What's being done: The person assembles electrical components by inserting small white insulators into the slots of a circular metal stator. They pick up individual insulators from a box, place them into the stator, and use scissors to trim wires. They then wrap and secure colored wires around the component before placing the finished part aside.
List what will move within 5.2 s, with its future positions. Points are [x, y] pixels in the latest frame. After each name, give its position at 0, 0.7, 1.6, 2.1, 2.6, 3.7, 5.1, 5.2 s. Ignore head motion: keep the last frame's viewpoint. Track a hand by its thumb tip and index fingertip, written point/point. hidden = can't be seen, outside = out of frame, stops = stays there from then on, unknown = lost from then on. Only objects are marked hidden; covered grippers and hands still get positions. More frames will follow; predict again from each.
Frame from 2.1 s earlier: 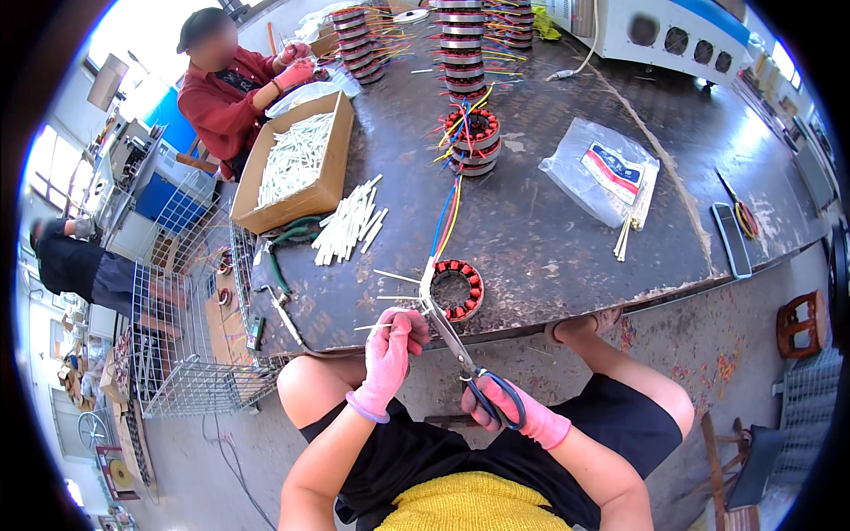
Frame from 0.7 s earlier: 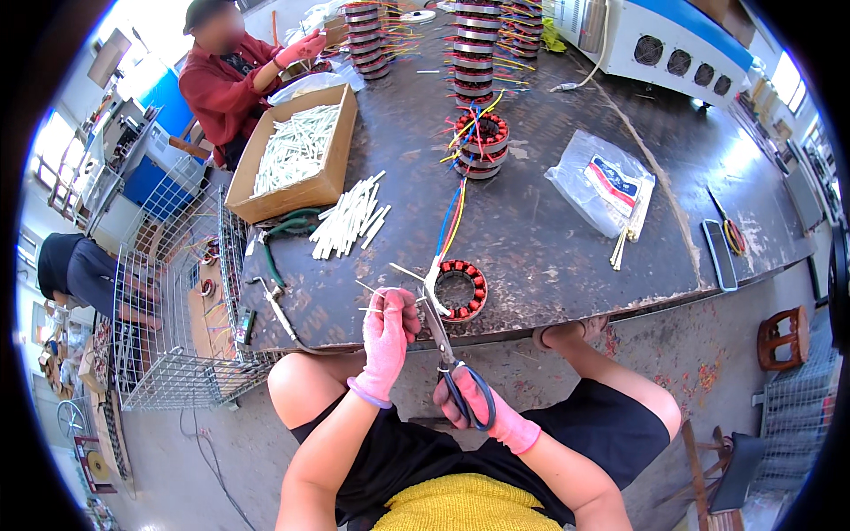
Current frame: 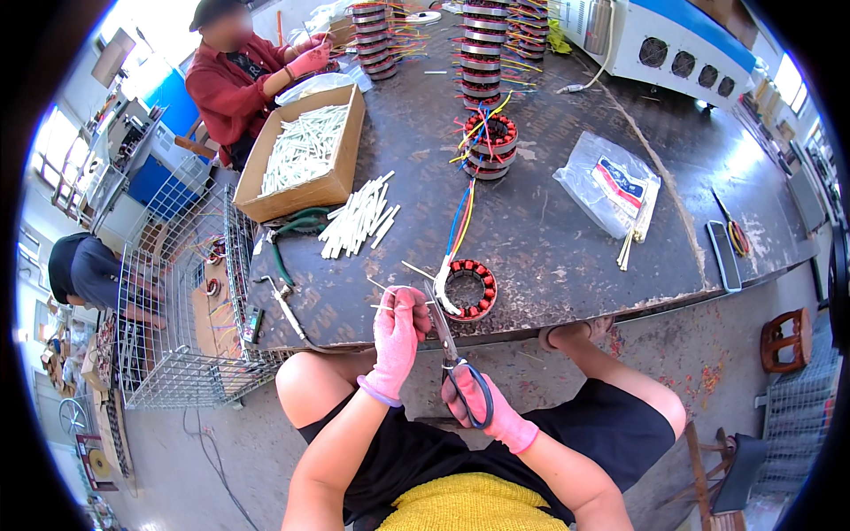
large dark-handled scissors: [453, 361] [448, 353] [507, 342] [688, 257] [688, 264] stops
red-wound stator with colored wires: [466, 289] [466, 289] [466, 289] [466, 289] [466, 289] [239, 269] hidden hidden
thin white cable tie ends: [385, 299] [384, 278] [373, 282] [275, 269] hidden hidden hidden hidden
left hand: [401, 288]/[414, 296] [408, 268]/[421, 276] [394, 267]/[411, 274] [300, 269]/[318, 272] [252, 252]/[234, 253] [261, 294]/[249, 283] [403, 248]/[369, 205] [407, 248]/[375, 204]
right hand: [458, 367]/[445, 397] [459, 347]/[426, 384] [525, 354]/[485, 380] [691, 267]/[702, 263] [588, 273]/[587, 261] [399, 302]/[392, 272] [523, 134]/[535, 137] [508, 131]/[529, 139]

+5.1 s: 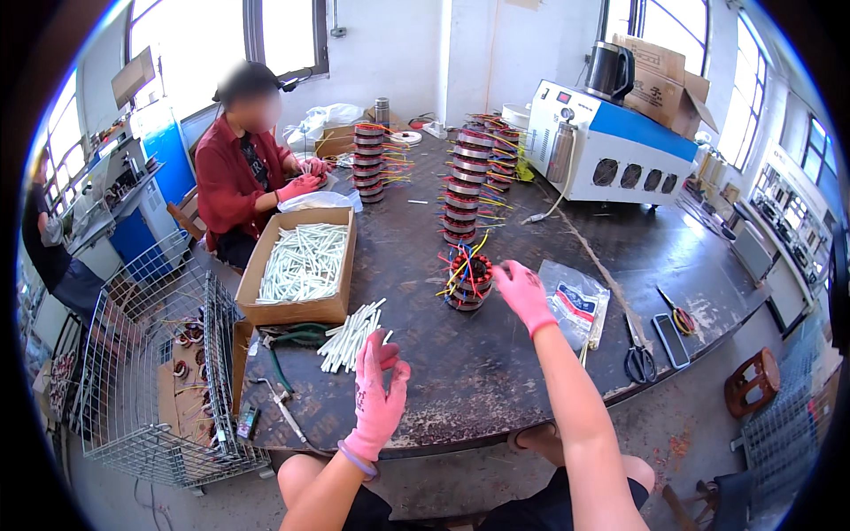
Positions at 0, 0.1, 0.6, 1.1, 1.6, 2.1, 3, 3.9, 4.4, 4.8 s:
red-wound stator with colored wires: [470, 272] [469, 277] [445, 380] [443, 405] stops
left hand: [400, 370]/[376, 332] [402, 370]/[379, 331] [348, 347]/[317, 320] [517, 456]/[508, 440] [474, 438]/[507, 437] [446, 499]/[487, 488] [481, 523]/[510, 498] outside outside [382, 384]/[385, 356]
right hand: [496, 270]/[504, 270] [481, 265]/[498, 270] [452, 364]/[466, 365] [447, 386]/[471, 372] [463, 417]/[480, 396] outside outside outside [324, 513]/[313, 497] [469, 391]/[462, 393]

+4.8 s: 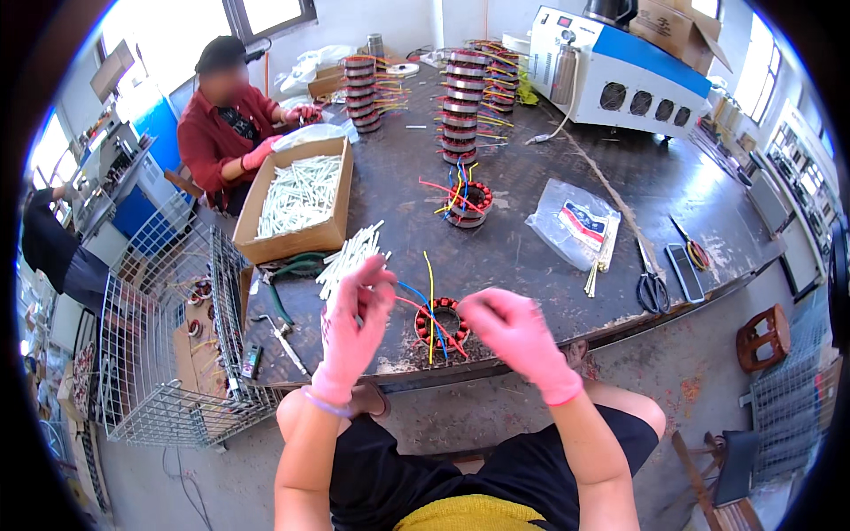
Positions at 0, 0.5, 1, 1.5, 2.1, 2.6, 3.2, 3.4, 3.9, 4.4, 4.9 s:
red-wound stator with colored wires: [442, 325] [446, 318] [450, 317] [454, 316] [455, 316] [455, 316] [454, 320] [454, 323] [448, 322] [461, 326] [439, 319]
left hand: [382, 299]/[383, 268] [417, 303]/[403, 286] [463, 350]/[458, 341] [464, 347]/[460, 335] [469, 343]/[464, 328] [478, 340]/[472, 328] [467, 356]/[468, 337] [478, 358]/[472, 334] [473, 343]/[475, 327] [485, 342]/[485, 327] [465, 343]/[473, 332]
right hand: [473, 304]/[467, 308] [453, 323]/[450, 321] [472, 304]/[466, 296] [476, 300]/[468, 293] [470, 321]/[471, 313] [476, 313]/[479, 310] [498, 315]/[489, 303] [486, 314]/[476, 304] [485, 319]/[474, 310] [503, 249]/[483, 252] [332, 202]/[324, 199]

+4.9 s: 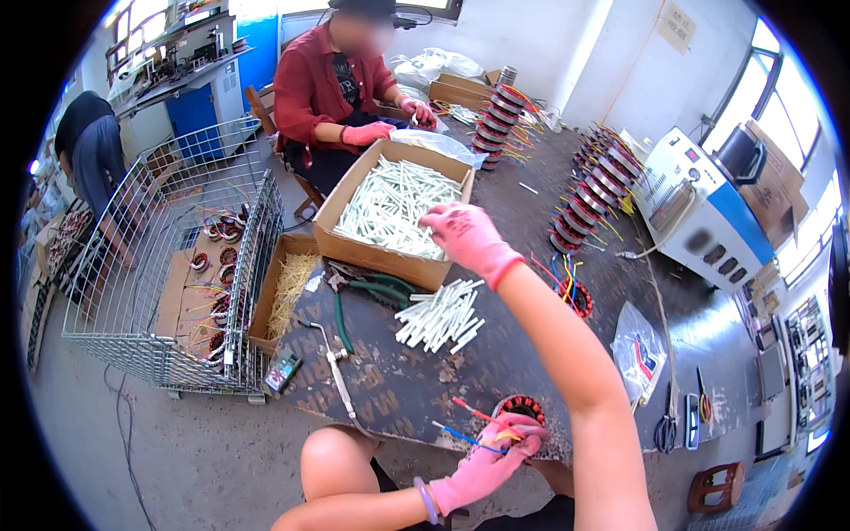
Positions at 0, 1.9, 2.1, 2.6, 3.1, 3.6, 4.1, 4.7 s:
red-wound stator with colored wires: [519, 418] [528, 427] [532, 430] [535, 432] [532, 427] stops
small bunch of white insulating sleeves: hidden [562, 379] [582, 374] [621, 373] [644, 366] [642, 361] [648, 376] [660, 356]
left hand: [532, 446]/[541, 438] [540, 405]/[549, 401] [554, 407]/[562, 398] [557, 415]/[570, 402] [559, 422]/[568, 419] [556, 424]/[563, 420] [556, 427]/[563, 421] [555, 436]/[568, 432]
right hand: [434, 234]/[424, 224] [557, 381]/[553, 375] [579, 371]/[564, 368] [628, 370]/[605, 362] [650, 365]/[622, 356] [646, 360]/[626, 346] [654, 370]/[632, 356] [656, 361]/[630, 352]

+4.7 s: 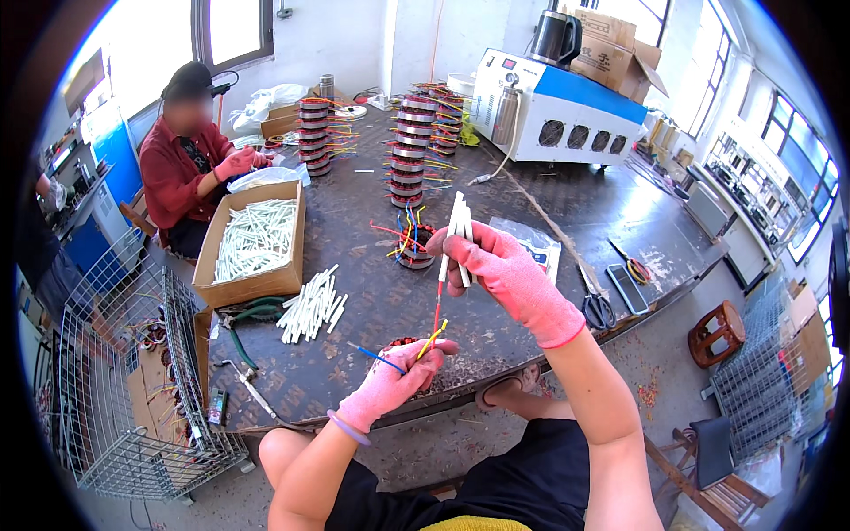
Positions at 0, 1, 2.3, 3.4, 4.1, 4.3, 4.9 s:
small bunch of white insulating sleeves: [458, 236] [455, 287] [454, 312] [423, 369] [472, 337] [478, 338] [489, 321]
left hand: [436, 358]/[453, 350] [433, 353]/[447, 354] [434, 349]/[438, 332] [436, 325]/[443, 325] [412, 344]/[412, 340] [416, 362]/[418, 350] [418, 349]/[419, 337]
right hand: [448, 241]/[428, 248] [445, 287]/[430, 290] [437, 328]/[430, 318] [421, 367]/[426, 358] [461, 343]/[462, 341] [464, 348]/[466, 345] [470, 328]/[464, 326]

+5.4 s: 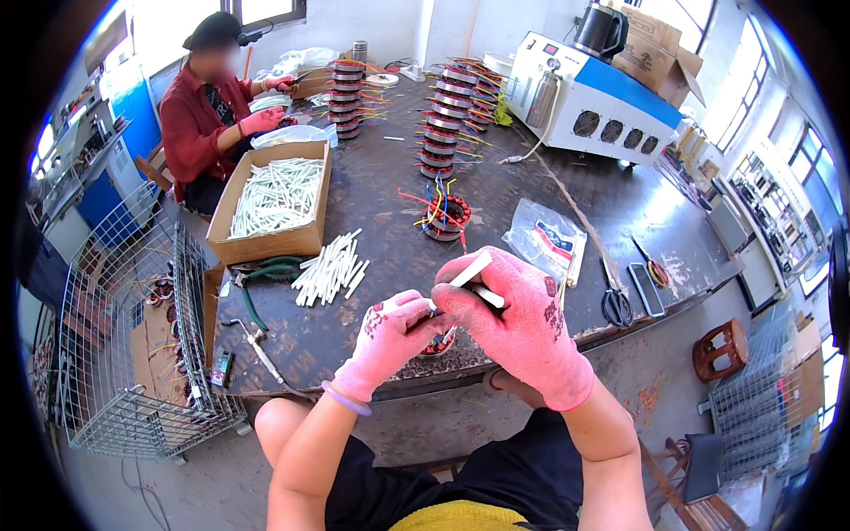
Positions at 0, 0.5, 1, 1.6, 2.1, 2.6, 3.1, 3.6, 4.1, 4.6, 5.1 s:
red-wound stator with colored wires: [433, 336] [433, 337] [435, 338] [433, 336] [433, 337] [434, 336] [438, 336] [453, 332] [455, 330] [447, 329] [446, 332]
small bunch of white insulating sleeves: [477, 279] [470, 285] [486, 281] [508, 260] [510, 264] [469, 308] [453, 347] [467, 322] [458, 333] [509, 324] [534, 270]
left hand: [446, 323]/[434, 319] [450, 321]/[437, 315] [448, 321]/[447, 310] [447, 321]/[455, 311] [450, 326]/[460, 313] [436, 315]/[440, 310] [447, 328]/[463, 310] [464, 302]/[473, 295] [455, 297]/[469, 295] [449, 305]/[449, 273] [453, 322]/[462, 309]
right hand: [442, 298]/[450, 284] [438, 304]/[449, 286] [458, 290]/[464, 275] [481, 273]/[481, 263] [478, 280]/[477, 270] [452, 320]/[459, 309] [442, 347]/[447, 337] [458, 331]/[464, 324] [453, 337]/[454, 326] [492, 333]/[482, 327] [532, 265]/[512, 265]

